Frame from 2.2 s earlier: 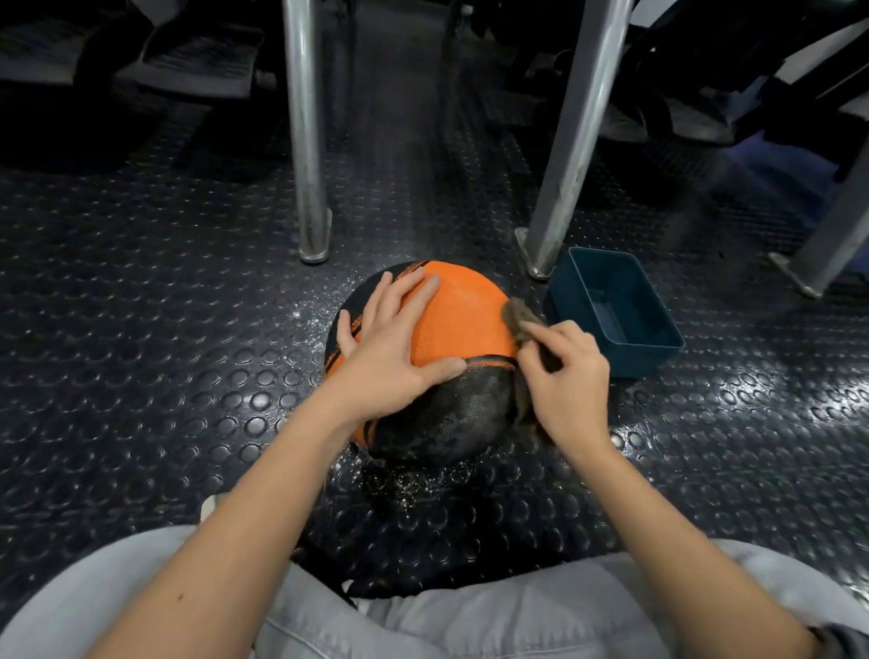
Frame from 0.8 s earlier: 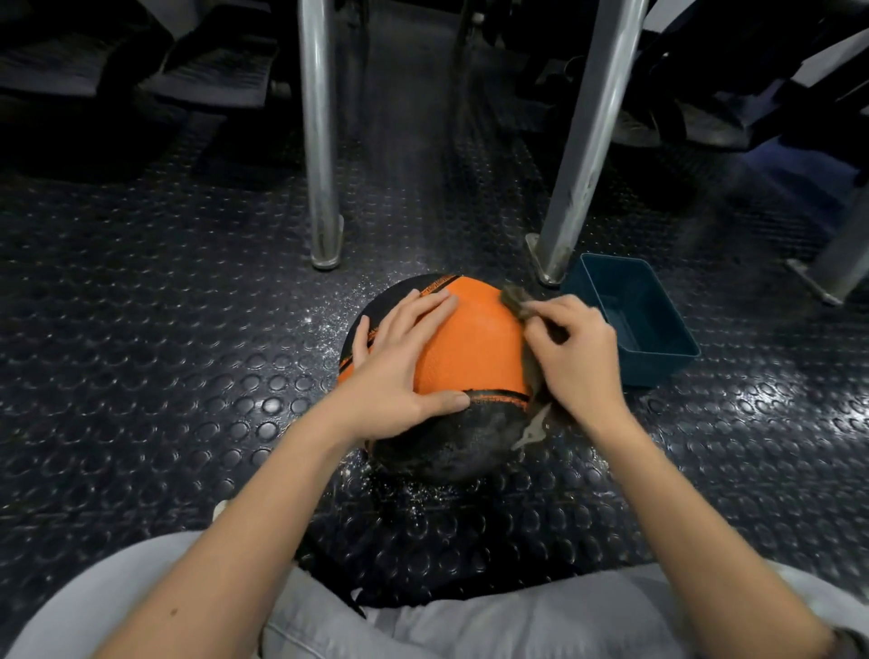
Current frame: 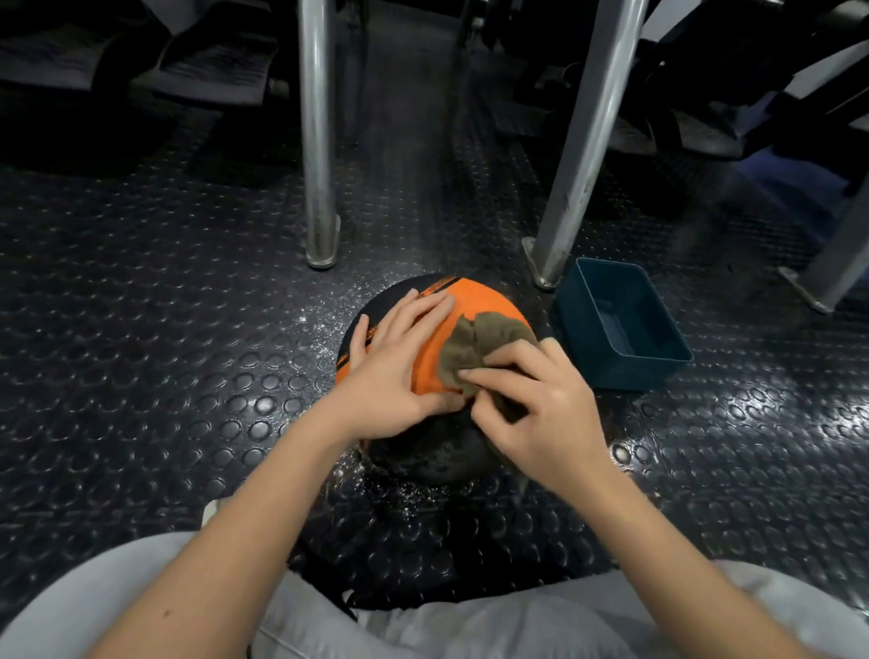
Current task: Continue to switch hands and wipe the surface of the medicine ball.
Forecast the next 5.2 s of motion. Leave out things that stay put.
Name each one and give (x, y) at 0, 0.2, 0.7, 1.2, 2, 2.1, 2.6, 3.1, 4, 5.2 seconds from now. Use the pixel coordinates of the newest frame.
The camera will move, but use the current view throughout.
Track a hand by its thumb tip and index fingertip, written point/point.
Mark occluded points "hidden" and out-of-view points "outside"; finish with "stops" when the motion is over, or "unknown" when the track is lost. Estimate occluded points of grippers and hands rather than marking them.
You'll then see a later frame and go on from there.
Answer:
orange and black medicine ball: (440, 378) (437, 378) (442, 381) (439, 381) (452, 391) (454, 393) (450, 394) (446, 388) (462, 408) (439, 380)
olive-green cleaning rag: (483, 348) (530, 324) (522, 306) (516, 311) (515, 365) (504, 319) (499, 349) (498, 351) (504, 312) (455, 279)
left hand: (477, 408)/(464, 295) (465, 396)/(457, 292) (477, 409)/(472, 305) (478, 365)/(438, 277) (488, 387)/(474, 291) (487, 394)/(473, 293) (470, 387)/(460, 291) (462, 366)/(446, 284) (506, 418)/(467, 293) (465, 354)/(393, 278)
right hand: (481, 375)/(463, 368) (533, 322)/(516, 315) (521, 302)/(504, 296) (524, 308)/(505, 301) (518, 399)/(498, 389) (510, 340)/(490, 335) (505, 373)/(486, 366) (504, 379)/(483, 372) (518, 313)/(497, 309) (467, 277)/(449, 272)

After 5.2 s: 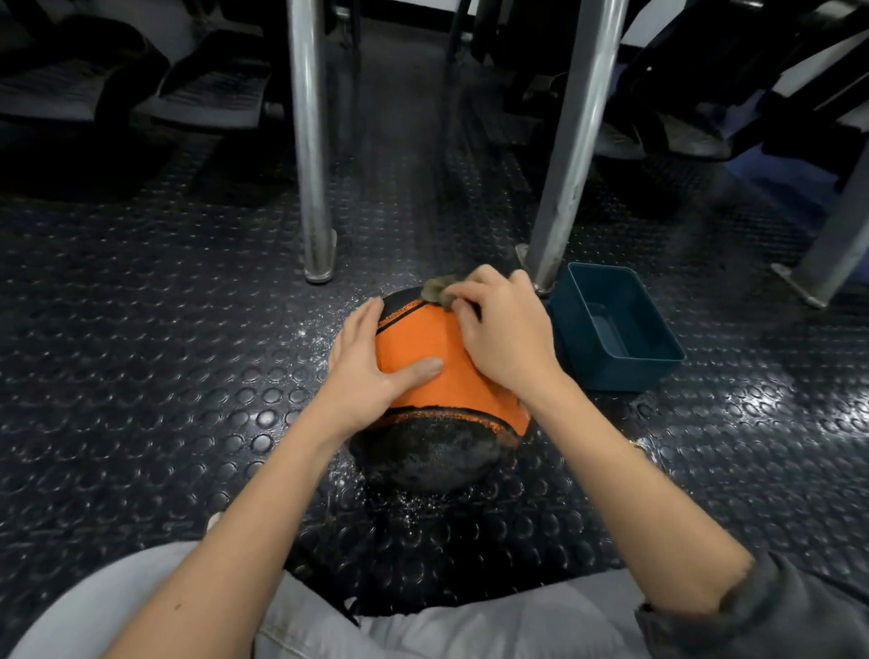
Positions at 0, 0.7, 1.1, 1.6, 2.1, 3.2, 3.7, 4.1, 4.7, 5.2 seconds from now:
orange and black medicine ball: (433, 389) (449, 393) (447, 392) (433, 391) (414, 387) (449, 388) (425, 396) (426, 408) (434, 423) (432, 421)
olive-green cleaning rag: (445, 291) (480, 286) (486, 356) (528, 376) (518, 420) (536, 368) (471, 347) (478, 363) (482, 320) (473, 328)
left hand: (456, 362)/(386, 292) (475, 405)/(423, 293) (457, 404)/(412, 294) (423, 336)/(388, 296) (356, 322)/(321, 344) (418, 326)/(403, 285) (427, 350)/(428, 319) (428, 374)/(428, 334) (452, 408)/(443, 354) (444, 411)/(435, 353)
right hand: (457, 288)/(440, 284) (492, 280)/(475, 277) (495, 388)/(469, 376) (535, 366)/(520, 357) (516, 385)/(508, 378) (525, 367)/(524, 337) (478, 371)/(455, 352) (499, 390)/(472, 379) (498, 322)/(474, 312) (490, 329)/(468, 321)

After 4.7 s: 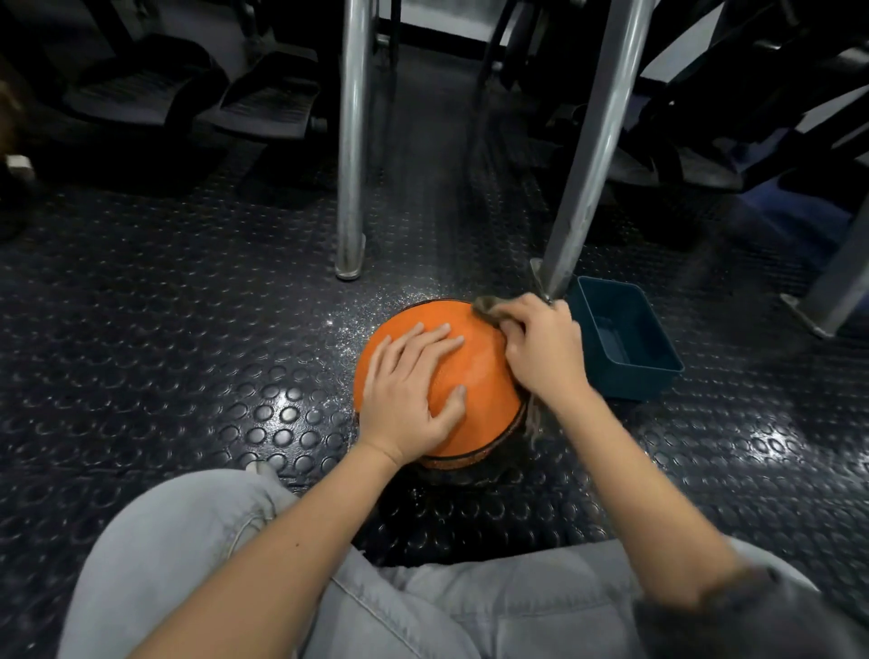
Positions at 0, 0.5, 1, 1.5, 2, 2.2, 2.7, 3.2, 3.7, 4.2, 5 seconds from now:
orange and black medicine ball: (447, 394) (445, 392) (446, 393) (444, 391) (441, 392) (443, 383) (442, 382) (440, 378) (442, 378) (442, 375) (462, 385)
olive-green cleaning rag: (494, 311) (486, 317) (498, 329) (486, 343) (488, 366) (495, 327) (487, 336) (484, 325) (492, 330) (470, 340) (512, 344)
left hand: (464, 381)/(459, 336) (457, 383)/(452, 336) (459, 389)/(454, 338) (458, 385)/(450, 333) (460, 384)/(448, 335) (471, 402)/(454, 317) (476, 409)/(454, 313) (484, 402)/(453, 304) (486, 405)/(452, 304) (484, 396)/(449, 304) (507, 417)/(478, 313)
right hand: (508, 313)/(488, 304) (501, 318)/(482, 311) (517, 342)/(491, 335) (504, 359)/(476, 357) (500, 394)/(472, 383) (515, 342)/(486, 331) (505, 357)/(477, 349) (504, 347)/(477, 336) (510, 354)/(483, 341) (484, 364)/(457, 355) (527, 365)/(501, 355)

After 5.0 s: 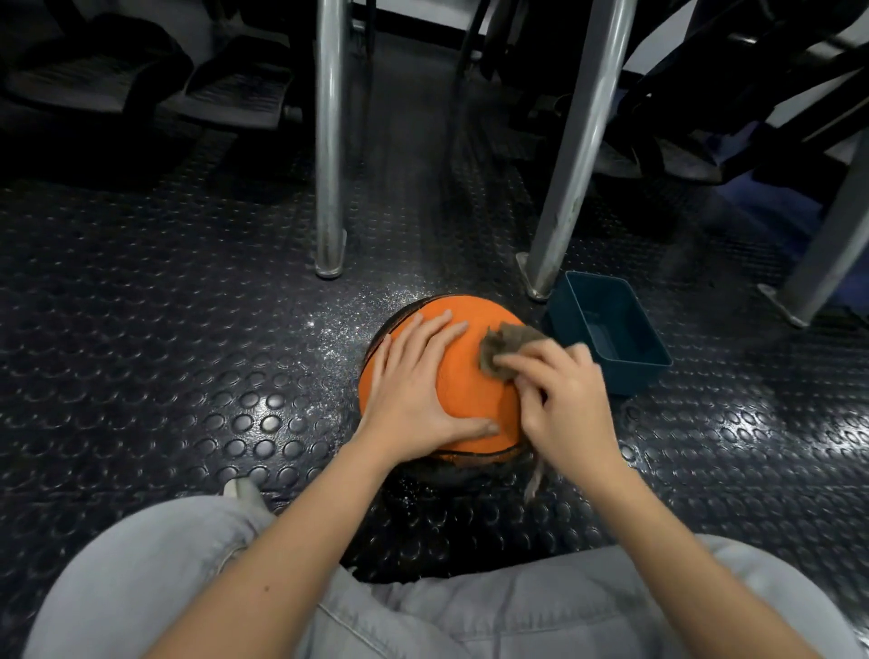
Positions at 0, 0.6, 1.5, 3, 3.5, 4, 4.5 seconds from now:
orange and black medicine ball: (455, 393) (446, 383) (446, 382) (435, 348) (436, 354) (452, 376) (440, 361)
olive-green cleaning rag: (506, 348) (495, 310) (464, 353) (517, 346) (524, 371) (546, 384) (522, 355)
left hand: (505, 426)/(470, 315) (497, 403)/(440, 304) (471, 397)/(435, 314) (438, 308)/(403, 263) (368, 302)/(360, 324) (371, 307)/(400, 357) (477, 321)/(438, 257)
right hand: (523, 369)/(495, 359) (511, 321)/(485, 310) (468, 395)/(442, 384) (521, 323)/(510, 303) (526, 338)/(518, 322) (547, 334)/(528, 321) (526, 323)/(513, 305)

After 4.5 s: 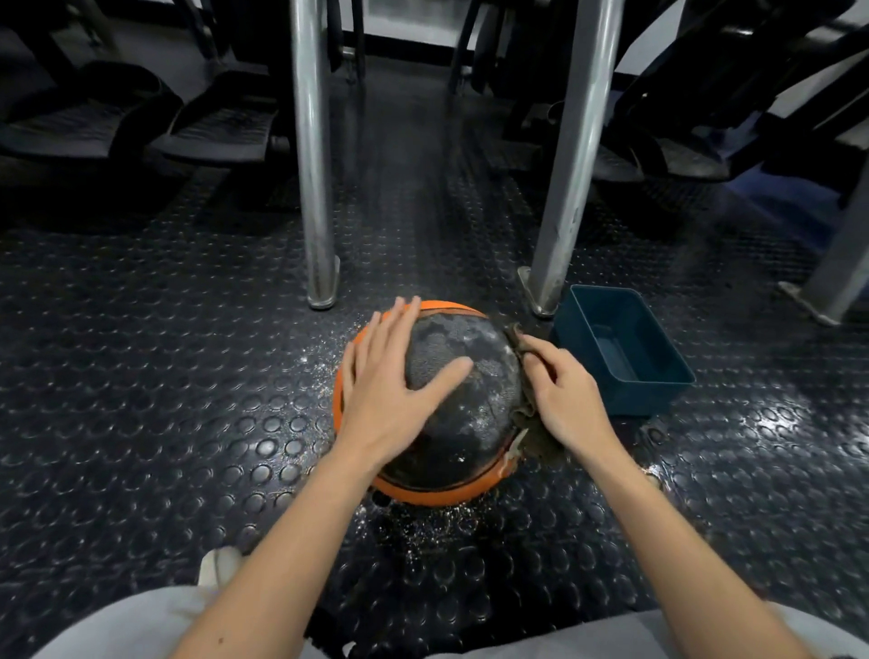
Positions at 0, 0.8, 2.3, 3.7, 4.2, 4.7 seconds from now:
olive-green cleaning rag: (527, 387) (497, 341) (522, 355) (493, 331) (508, 339) (493, 330)
left hand: (468, 363)/(424, 290) (485, 415)/(430, 323) (496, 417)/(433, 324) stops
right hand: (528, 353)/(513, 332) (509, 361)/(488, 352) (532, 355)/(513, 342) (511, 340)/(488, 327) (523, 342)/(504, 328) (516, 342)/(493, 328)

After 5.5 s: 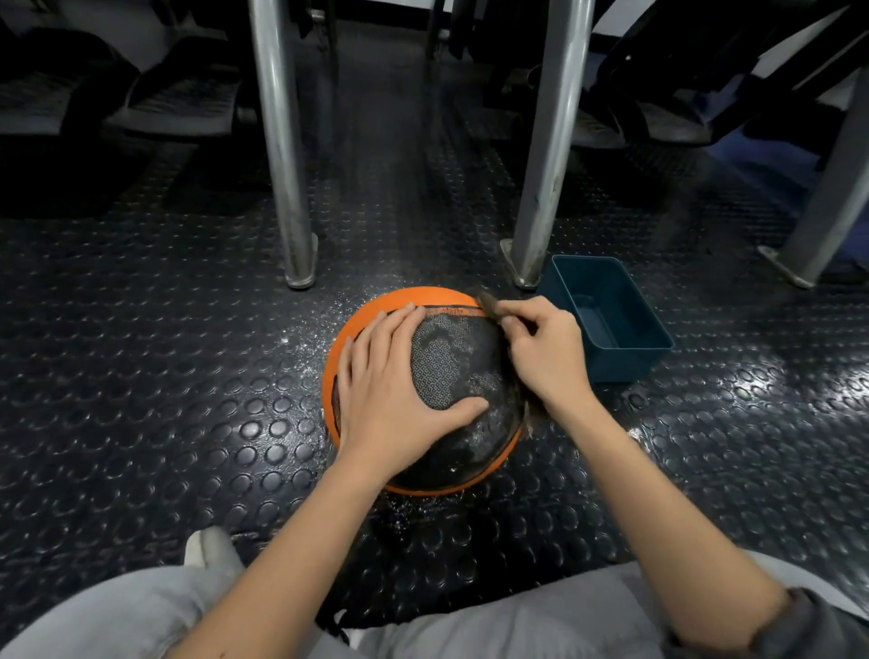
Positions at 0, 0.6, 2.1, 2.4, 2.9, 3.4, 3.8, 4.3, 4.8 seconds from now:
olive-green cleaning rag: (493, 310) (456, 305) (477, 314) (482, 305) (487, 306) (484, 296) (496, 317) (497, 327) (487, 333)
left hand: (487, 395)/(422, 300) (487, 395)/(423, 301) (491, 389)/(435, 298) (481, 388)/(422, 293) (491, 392)/(437, 292) (501, 400)/(455, 290) (495, 391)/(447, 285) stops
right hand: (506, 316)/(486, 304) (472, 310)/(446, 306) (493, 327)/(468, 316) (499, 309)/(476, 299) (496, 314)/(485, 298) (495, 297)/(475, 289) (501, 327)/(483, 315) (499, 337)/(484, 327) (493, 340)/(477, 333)

